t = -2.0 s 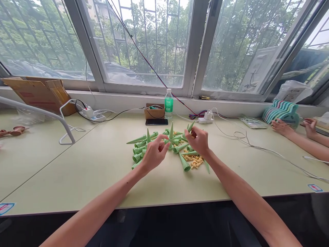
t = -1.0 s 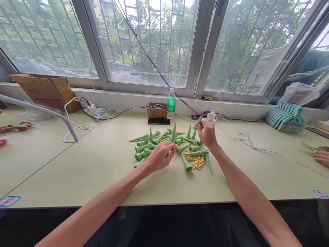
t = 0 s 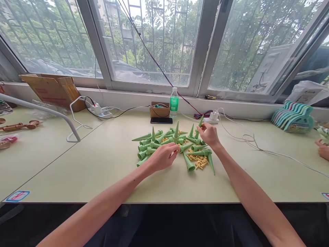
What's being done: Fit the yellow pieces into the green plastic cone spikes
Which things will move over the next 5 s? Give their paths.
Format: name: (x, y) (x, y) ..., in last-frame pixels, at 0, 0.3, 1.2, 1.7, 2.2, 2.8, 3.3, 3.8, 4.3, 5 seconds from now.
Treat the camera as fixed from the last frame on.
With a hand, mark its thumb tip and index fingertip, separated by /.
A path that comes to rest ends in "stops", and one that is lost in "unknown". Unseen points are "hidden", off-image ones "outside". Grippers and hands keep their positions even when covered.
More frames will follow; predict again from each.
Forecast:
green plastic cone spike: hidden hidden hidden hidden hidden hidden hidden hidden (189, 130) (180, 137)
left hand: (177, 152)/(180, 155) (177, 152)/(179, 155) (174, 149)/(178, 151) (174, 150)/(179, 154) (174, 153)/(179, 157) (175, 154)/(179, 158) (175, 155)/(180, 158) (175, 155)/(180, 158) (168, 155)/(180, 155) (178, 144)/(177, 143)
right hand: (197, 126)/(199, 129) (197, 126)/(199, 129) (182, 144)/(183, 145) (192, 138)/(188, 136) (195, 141)/(191, 135) (195, 141)/(192, 138) (195, 141)/(192, 138) (194, 139)/(192, 137) (190, 134)/(191, 132) (180, 139)/(182, 140)

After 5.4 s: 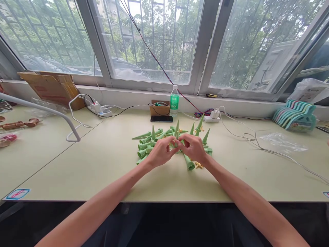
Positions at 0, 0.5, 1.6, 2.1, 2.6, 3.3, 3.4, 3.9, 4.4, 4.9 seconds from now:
left hand: (179, 147)/(177, 146) (176, 146)/(176, 145) (176, 146)/(174, 146) (177, 146)/(175, 146) (178, 147)/(176, 147) (178, 142)/(171, 146) stops
right hand: (178, 140)/(180, 144) (183, 135)/(186, 143) (188, 137)/(189, 139) (188, 139)/(187, 138) (187, 140)/(187, 139) (186, 140)/(187, 140) (186, 140)/(187, 140) stops

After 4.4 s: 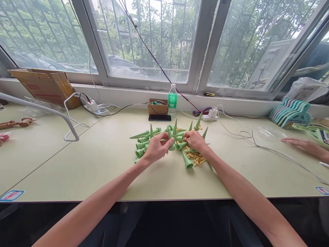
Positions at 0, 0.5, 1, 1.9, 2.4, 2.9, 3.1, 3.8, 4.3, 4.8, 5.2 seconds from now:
left hand: (176, 139)/(169, 143) (176, 140)/(169, 144) (176, 140)/(170, 144) (173, 136)/(167, 141) (172, 136)/(167, 140) stops
right hand: (185, 138)/(184, 139) (185, 139)/(184, 141) (185, 138)/(185, 140) (185, 131)/(182, 128) (175, 138)/(172, 139) (173, 139)/(173, 141) (173, 139)/(173, 142) (172, 140)/(169, 139) (171, 143)/(168, 139) (171, 143)/(170, 143) (171, 143)/(173, 147)

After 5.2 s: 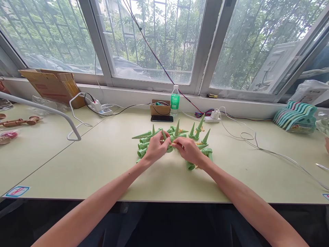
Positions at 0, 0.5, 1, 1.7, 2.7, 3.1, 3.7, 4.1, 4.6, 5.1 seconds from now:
green plastic cone spike: (166, 140) (167, 139) (169, 144) (175, 142) (174, 147) (174, 144) (173, 138) (173, 137) (172, 141) (174, 143)
left hand: (171, 138)/(169, 140) (172, 139)/(171, 141) (171, 136)/(173, 143) (166, 133)/(164, 131) (174, 137)/(172, 137) (176, 140)/(173, 136) (166, 131)/(164, 146) (170, 130)/(168, 137) (172, 132)/(171, 137) (175, 136)/(171, 132)
right hand: (173, 144)/(175, 148) (174, 143)/(179, 150) (175, 141)/(182, 149) (178, 137)/(180, 145) (179, 137)/(183, 145) (180, 136)/(183, 145) (180, 136)/(182, 144) (180, 136)/(179, 142) (178, 138)/(178, 143) (179, 137)/(182, 146)

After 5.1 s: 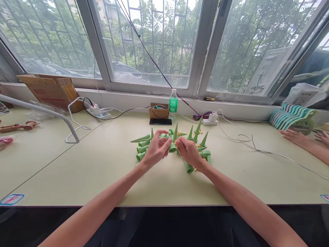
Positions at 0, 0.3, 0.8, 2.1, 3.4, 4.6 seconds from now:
green plastic cone spike: (172, 146) (171, 142) (172, 138) (173, 149) (173, 141) (172, 142)
left hand: (173, 139)/(169, 135) (174, 142)/(169, 132) (174, 144)/(170, 131) (174, 140)/(171, 140) (168, 133)/(169, 139) (173, 145)/(173, 139)

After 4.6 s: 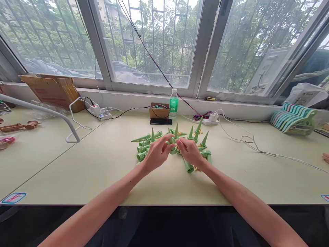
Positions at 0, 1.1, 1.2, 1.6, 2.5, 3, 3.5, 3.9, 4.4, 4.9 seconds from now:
left hand: (173, 145)/(174, 138) (174, 137)/(173, 137) (175, 138)/(173, 137) (177, 142)/(173, 137) (178, 148)/(173, 137) (177, 144)/(172, 138) (177, 144)/(172, 136) (170, 134)/(167, 146) (175, 139)/(171, 153) (178, 147)/(178, 148)
right hand: (177, 141)/(182, 150) (178, 140)/(177, 142) (178, 140)/(177, 142) (178, 139)/(177, 142) (179, 138)/(184, 148) (178, 140)/(180, 148) (180, 139)/(180, 145) (179, 140)/(178, 145) (177, 142)/(178, 148) (178, 141)/(185, 149)

